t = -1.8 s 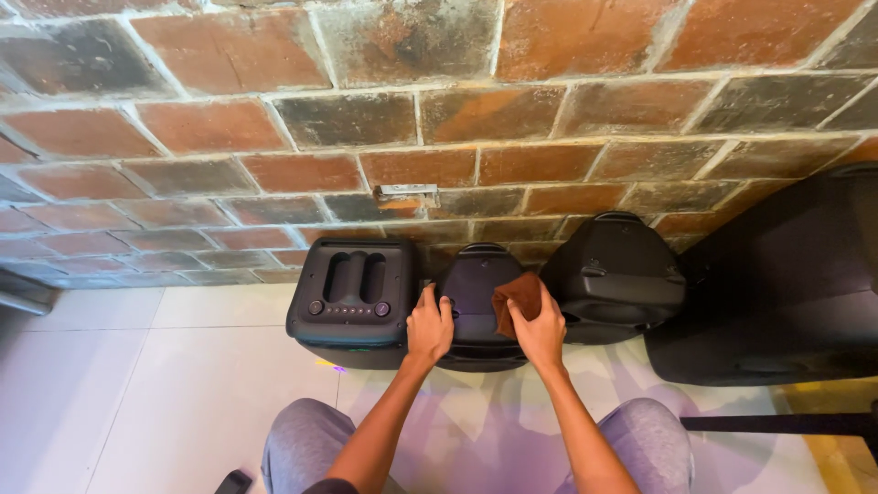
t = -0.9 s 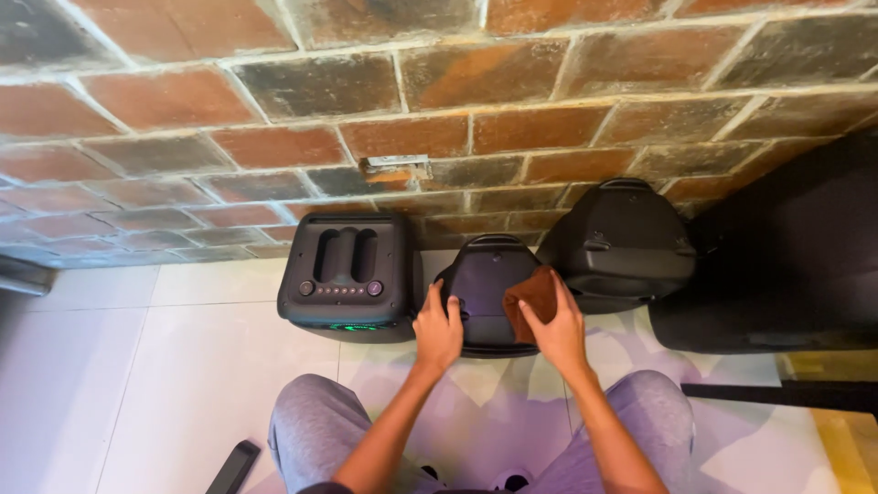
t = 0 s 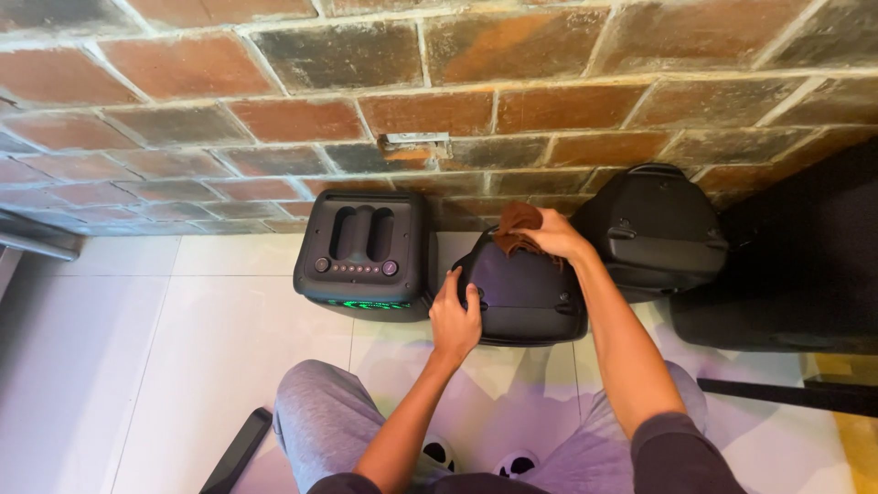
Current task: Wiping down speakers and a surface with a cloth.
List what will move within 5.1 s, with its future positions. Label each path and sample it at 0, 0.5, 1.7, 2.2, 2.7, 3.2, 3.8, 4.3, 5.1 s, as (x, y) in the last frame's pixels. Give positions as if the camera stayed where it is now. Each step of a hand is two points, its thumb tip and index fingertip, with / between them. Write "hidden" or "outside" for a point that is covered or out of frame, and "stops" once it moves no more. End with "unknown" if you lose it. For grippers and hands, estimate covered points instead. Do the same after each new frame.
brown cleaning cloth: (517, 226) (520, 252) (514, 248) (489, 226) (459, 232) (470, 238) (447, 235) (438, 253) (434, 259)
black tapered speaker: (521, 288) (525, 311) (512, 307) (505, 305) (501, 299) (515, 301) (505, 293) (508, 266) (494, 237)
left hand: (470, 284)/(456, 266) (469, 311)/(459, 290) (504, 265)/(489, 238) (498, 248)/(480, 221) (468, 256)/(456, 234) (475, 246)/(469, 242) (461, 245)/(448, 248) (454, 252)/(442, 255) (452, 253)/(441, 253)
right hand: (512, 231)/(510, 222) (517, 256)/(517, 244) (539, 304)/(572, 281) (537, 298)/(563, 272) (552, 264)/(570, 244) (558, 314)/(546, 311) (552, 287)/(538, 288) (548, 233)/(536, 242) (514, 183)/(521, 188)

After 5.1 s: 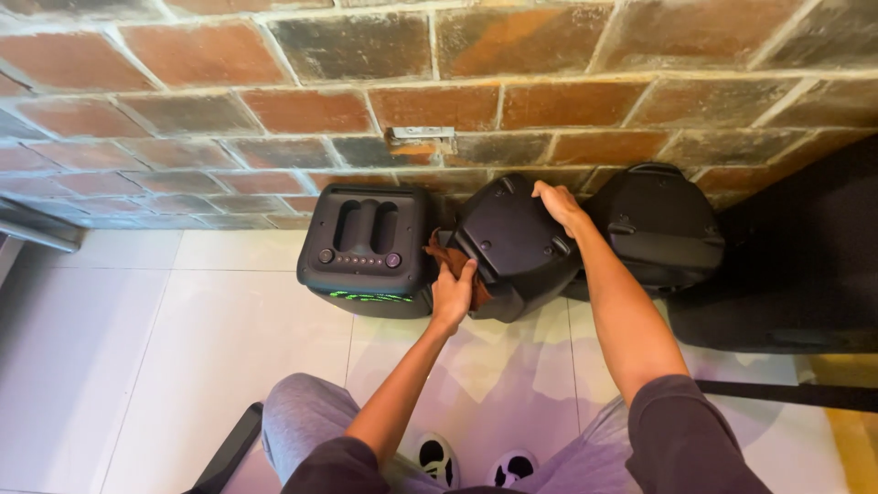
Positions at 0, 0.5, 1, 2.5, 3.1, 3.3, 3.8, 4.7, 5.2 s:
brown cleaning cloth: (453, 265) (452, 292) (465, 287) (466, 291) (464, 293) (463, 286) (464, 288) (459, 274) (467, 282)
left hand: (472, 259)/(459, 258) (445, 293)/(439, 283) (468, 289)/(471, 288) (461, 272)/(460, 261) (449, 273)/(464, 269) (450, 269)/(462, 273) (460, 272)/(457, 269) (454, 256)/(465, 274) (461, 265)/(480, 274)
right hand: (535, 191)/(540, 197) (512, 193)/(525, 168) (506, 198)/(522, 173) stops

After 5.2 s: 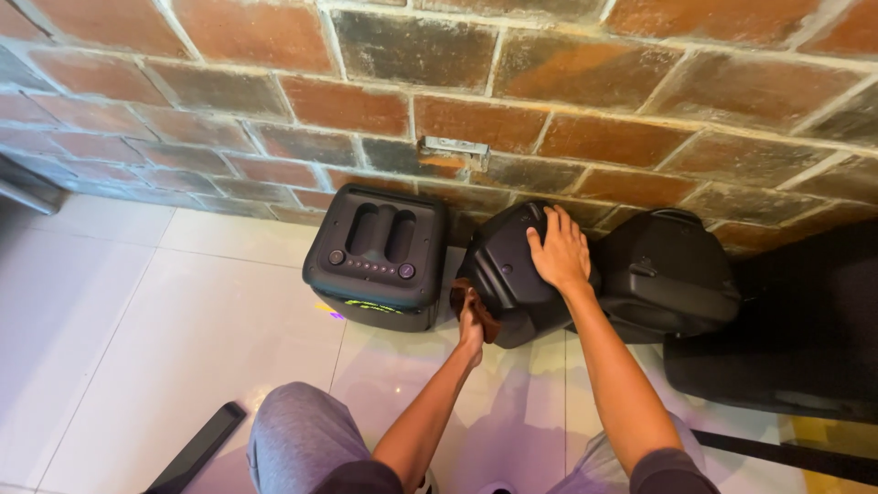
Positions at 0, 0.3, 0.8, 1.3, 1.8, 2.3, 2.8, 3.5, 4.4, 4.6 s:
brown cleaning cloth: (475, 309) (494, 319) (523, 291) (493, 255) (504, 277) (491, 343) (503, 345) (484, 331) (480, 277) (484, 256)
left hand: (471, 291)/(488, 302) (484, 301)/(485, 295) (517, 274)/(510, 242) (484, 225)/(475, 226) (518, 314)/(533, 296) (474, 361)/(472, 359) (487, 363)/(486, 360) (466, 312)/(469, 306) (460, 248)/(459, 250) (467, 225)/(467, 228)
right hand: (532, 229)/(549, 207) (536, 229)/(553, 207) (536, 231)/(552, 208) (535, 231)/(553, 208) (531, 230)/(550, 206) (530, 232)/(547, 208) (529, 230)/(546, 206) (532, 234)/(560, 207) (570, 250)/(567, 260) (579, 258)/(572, 261)

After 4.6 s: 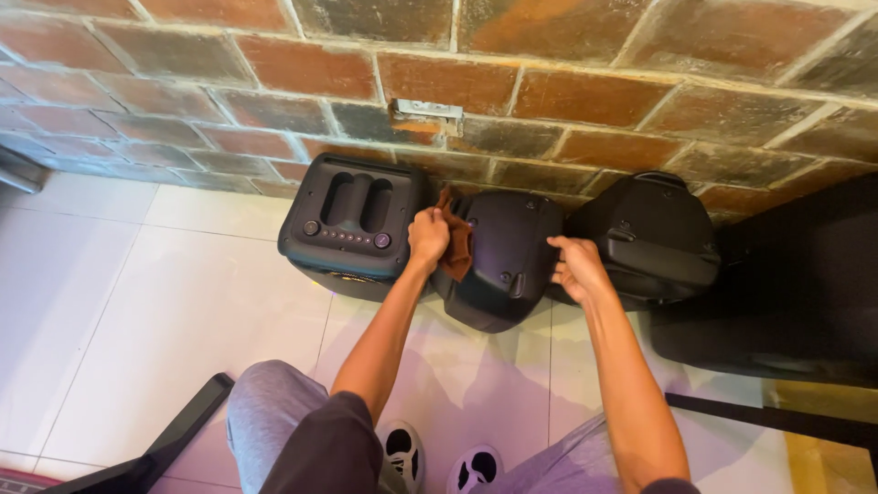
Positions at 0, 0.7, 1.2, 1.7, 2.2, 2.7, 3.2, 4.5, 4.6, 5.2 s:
brown cleaning cloth: (456, 240) (473, 204) (570, 253) (555, 298) (569, 257) (534, 222) (536, 218) (561, 233) (564, 234) (550, 299)
black tapered speaker: (502, 258) (504, 266) (504, 266) (504, 266) (504, 266) (506, 264) (504, 261) (507, 242) (505, 239) (515, 240)
left hand: (437, 209)/(438, 212) (445, 177)/(448, 181) (463, 254)/(463, 249) (473, 297)/(464, 275) (460, 314)/(453, 294) (480, 321)/(467, 320) (478, 316)/(463, 316) (442, 254)/(439, 248) (440, 253)/(439, 250) (447, 257)/(458, 260)
right hand: (551, 241)/(545, 244) (549, 253)/(576, 233) (564, 258)/(591, 240) (543, 295)/(550, 285) (551, 284)/(585, 235) (525, 230)/(550, 203) (527, 231)/(555, 208) (544, 238)/(571, 235) (552, 241)/(575, 232) (560, 288)/(558, 279)

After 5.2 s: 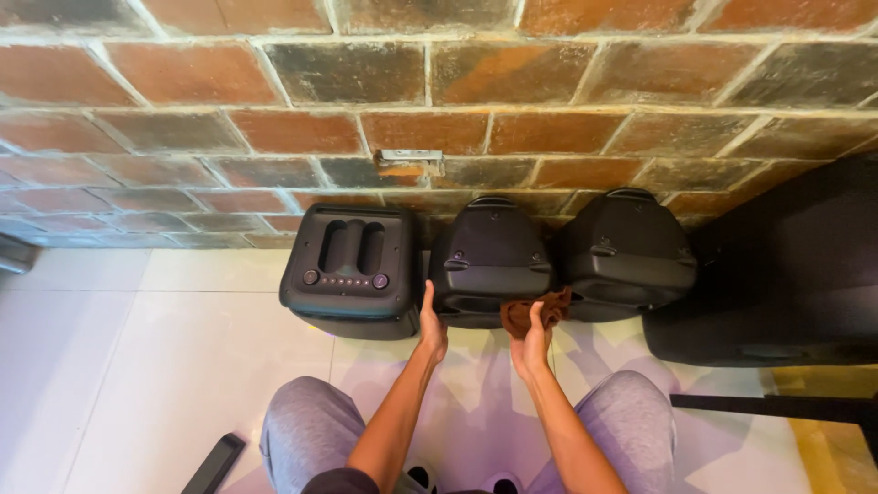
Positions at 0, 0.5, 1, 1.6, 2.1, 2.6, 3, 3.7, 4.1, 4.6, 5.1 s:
brown cleaning cloth: (532, 313) (533, 303) (536, 307) (354, 299) (347, 220) (342, 216) (325, 207) (340, 218) (359, 210) (363, 228) (368, 263)
black tapered speaker: (492, 261) (494, 251) (496, 250) (461, 248) stops
left hand: (430, 284)/(442, 286) (432, 273)/(442, 276) (432, 270)/(450, 271) (349, 299)/(353, 292) (359, 238)/(348, 218) (358, 214)/(355, 201) (340, 206)/(329, 202) (377, 207)/(362, 213) (330, 182)/(337, 186) (320, 233)/(316, 230) (335, 239)/(320, 228)
right hand: (540, 302)/(538, 293) (537, 293)/(537, 286) (537, 297)/(536, 291) (404, 317)/(407, 276) (365, 275)/(369, 250) (356, 267)/(370, 247) (357, 270)/(371, 248) (362, 269)/(366, 249) (365, 270)/(368, 250) (345, 258)/(351, 224) (357, 291)/(365, 265)

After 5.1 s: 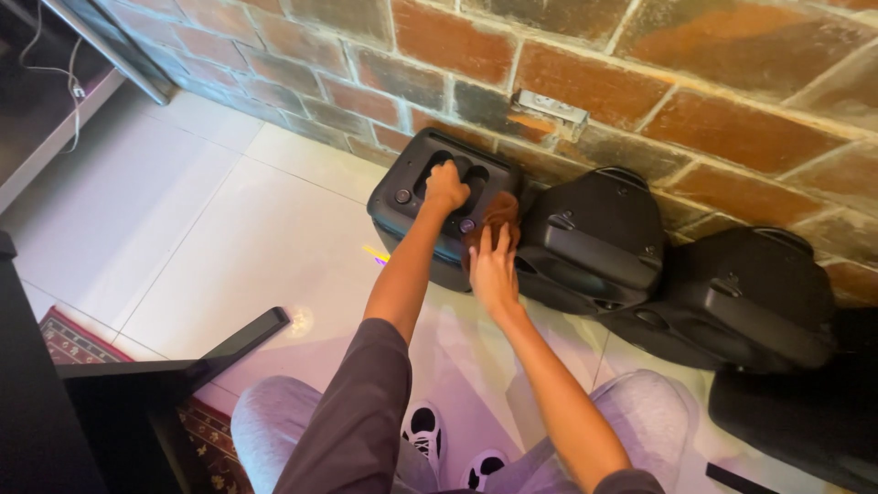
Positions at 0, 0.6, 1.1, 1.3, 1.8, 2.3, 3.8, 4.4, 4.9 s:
brown cleaning cloth: (494, 224) (479, 277) (486, 280) (471, 291) (435, 206) (466, 251) (483, 303) (460, 342) (472, 331)
boxy speaker with knobs and lights: (443, 203) (417, 239) (398, 267) (390, 266) (392, 268) (393, 264) (396, 271) (403, 263) (415, 250)
left hand: (462, 186)/(451, 169) (448, 208)/(421, 214) (438, 244)/(408, 242) (428, 257)/(407, 238) (425, 263)/(402, 248) (427, 259)/(406, 243) (431, 264)/(409, 246) (439, 250)/(410, 236) (452, 224)/(422, 224)
right hand: (473, 247)/(490, 224) (464, 296)/(484, 266) (484, 281)/(500, 258) (476, 283)/(484, 264) (422, 218)/(431, 193) (461, 245)/(457, 249) (481, 304)/(480, 300) (457, 328)/(461, 316) (471, 317)/(474, 306)

